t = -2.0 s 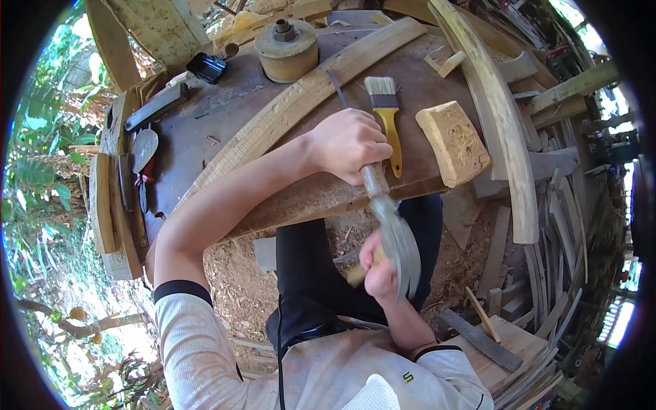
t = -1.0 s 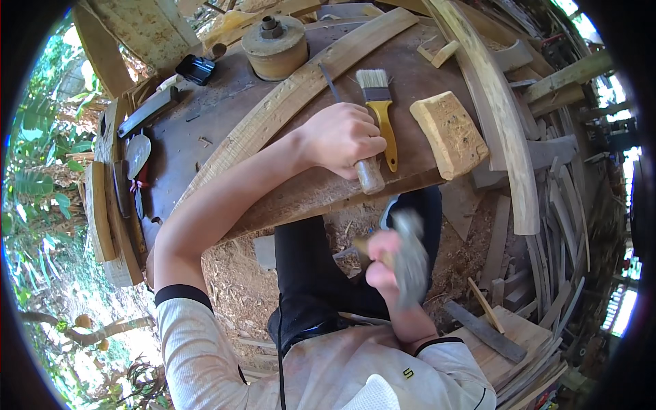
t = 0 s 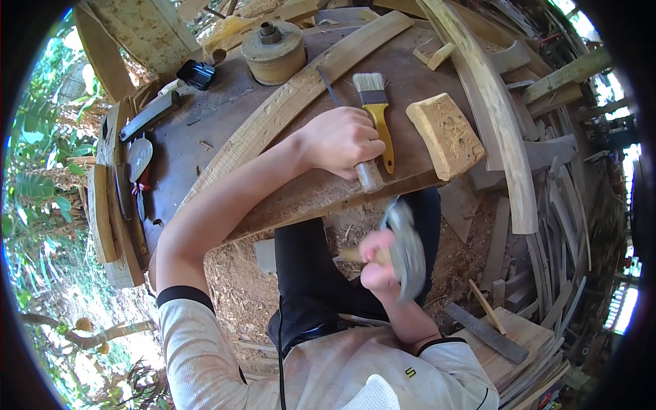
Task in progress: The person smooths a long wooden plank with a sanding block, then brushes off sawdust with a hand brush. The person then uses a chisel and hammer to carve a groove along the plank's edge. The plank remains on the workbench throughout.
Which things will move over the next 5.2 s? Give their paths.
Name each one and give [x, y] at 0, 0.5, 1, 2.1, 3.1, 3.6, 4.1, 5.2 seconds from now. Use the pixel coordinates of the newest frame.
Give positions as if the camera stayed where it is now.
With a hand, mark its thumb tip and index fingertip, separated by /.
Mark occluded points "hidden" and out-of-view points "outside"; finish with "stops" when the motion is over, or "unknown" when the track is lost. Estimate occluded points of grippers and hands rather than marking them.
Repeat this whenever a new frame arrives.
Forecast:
wooden-handled chisel: [355, 146] [354, 146] [354, 144] [356, 140] [340, 165] [341, 160] [336, 155] [328, 157]
claw hammer with wooden handle: [394, 253] [388, 248] [385, 237] [386, 237] [392, 254] [403, 295] [395, 282] [368, 262]
left hand: [356, 170]/[359, 151] [356, 167]/[360, 150] [360, 165]/[362, 148] [367, 163]/[364, 146] [361, 190]/[351, 172] [355, 190]/[350, 169] [354, 187]/[346, 164] [346, 181]/[343, 163]
right hand: [383, 244]/[369, 254] [383, 240]/[367, 251] [401, 256]/[372, 239] [402, 248]/[369, 230] [406, 263]/[373, 243] [395, 297]/[377, 271] [388, 289]/[373, 269] [356, 269]/[352, 256]

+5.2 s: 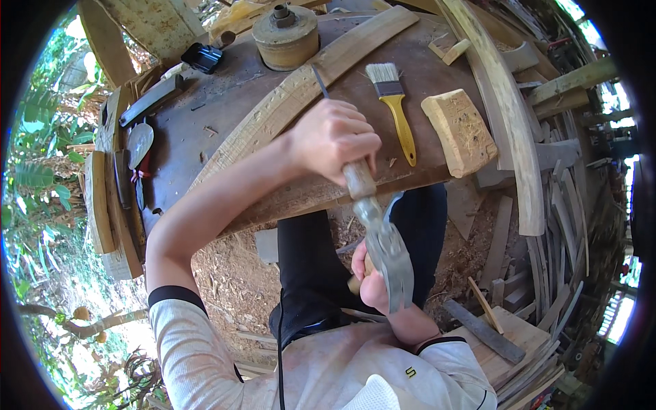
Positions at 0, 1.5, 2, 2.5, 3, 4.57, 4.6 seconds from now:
wooden-handled chisel: [344, 147] [361, 148] [369, 143] stops
claw hammer with wooden handle: [379, 258] [438, 317] [421, 271] [413, 259] [415, 292] [433, 305] [433, 308]
left hand: [361, 173]/[360, 154] [374, 182]/[375, 163] [387, 177]/[380, 160] [382, 183]/[377, 164] [388, 183]/[379, 166] [378, 180]/[375, 161] [377, 180]/[375, 160]
right hand: [368, 265]/[362, 251] [431, 333]/[408, 304] [431, 324]/[403, 261] [420, 315]/[401, 258] [410, 314]/[389, 268] [428, 340]/[414, 287] [425, 342]/[414, 289]

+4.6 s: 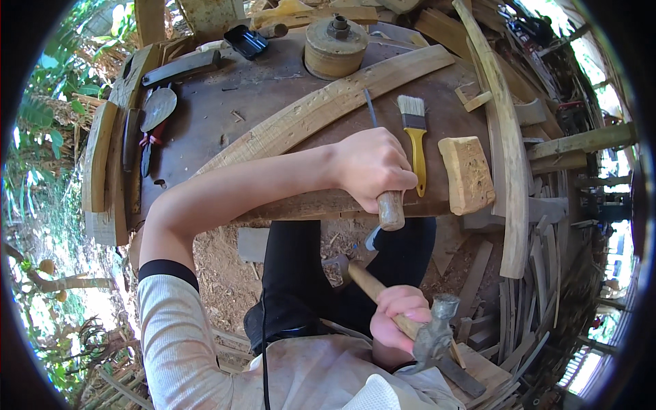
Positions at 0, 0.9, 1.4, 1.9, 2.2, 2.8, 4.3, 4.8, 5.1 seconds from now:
wooden-handled chisel: [382, 169] [383, 167] [394, 169] [389, 167] [397, 166] [400, 163] [397, 162] [392, 165] [392, 165]
claw hammer with wooden handle: [417, 326] [414, 300] [430, 343] [408, 280] [425, 325] [419, 308] [425, 304] [416, 297] [418, 304]
left hand: [384, 201]/[388, 183] [392, 201]/[391, 183] [397, 201]/[398, 184] [390, 198]/[395, 182] [394, 194]/[400, 178] [396, 189]/[401, 176] [401, 192]/[397, 171] [393, 194]/[396, 176] [391, 194]/[397, 180]
right hand: [405, 358]/[402, 307] [423, 326]/[396, 284] [423, 379]/[420, 327] [412, 320]/[394, 269] [425, 357]/[417, 301] [413, 333]/[400, 275] [419, 313]/[396, 280] [411, 308]/[392, 271] [417, 318]/[400, 267]

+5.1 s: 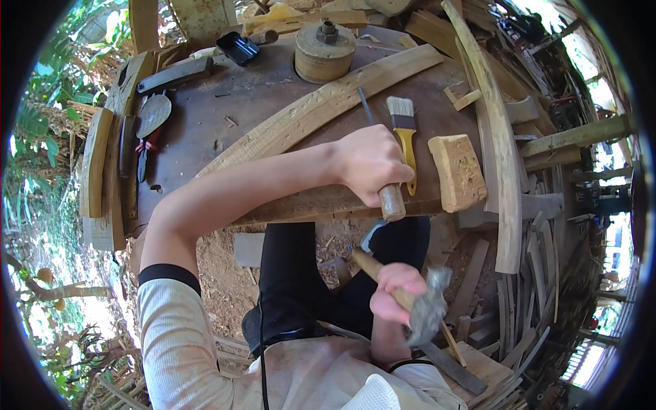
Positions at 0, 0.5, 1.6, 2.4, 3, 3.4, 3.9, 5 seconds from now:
wooden-handled chisel: [380, 165] [377, 164] [364, 147] [372, 159] [370, 165] [373, 164] [373, 154] [369, 171]
claw hammer with wooden handle: [412, 300] [407, 293] [392, 265] [387, 265] [397, 293] [404, 313] [397, 274] [379, 283]
left hand: [380, 193]/[385, 180] [376, 195]/[379, 179] [373, 182]/[371, 164] [371, 190]/[377, 172] [375, 200]/[374, 179] [373, 195]/[378, 178] [373, 186]/[379, 169] [386, 199]/[373, 183]
right hand: [411, 315]/[393, 265] [411, 299]/[388, 258] [383, 274]/[373, 262] [382, 287]/[378, 271] [390, 298]/[378, 277] [391, 302]/[377, 287] [385, 271]/[372, 259] [377, 277]/[362, 268]

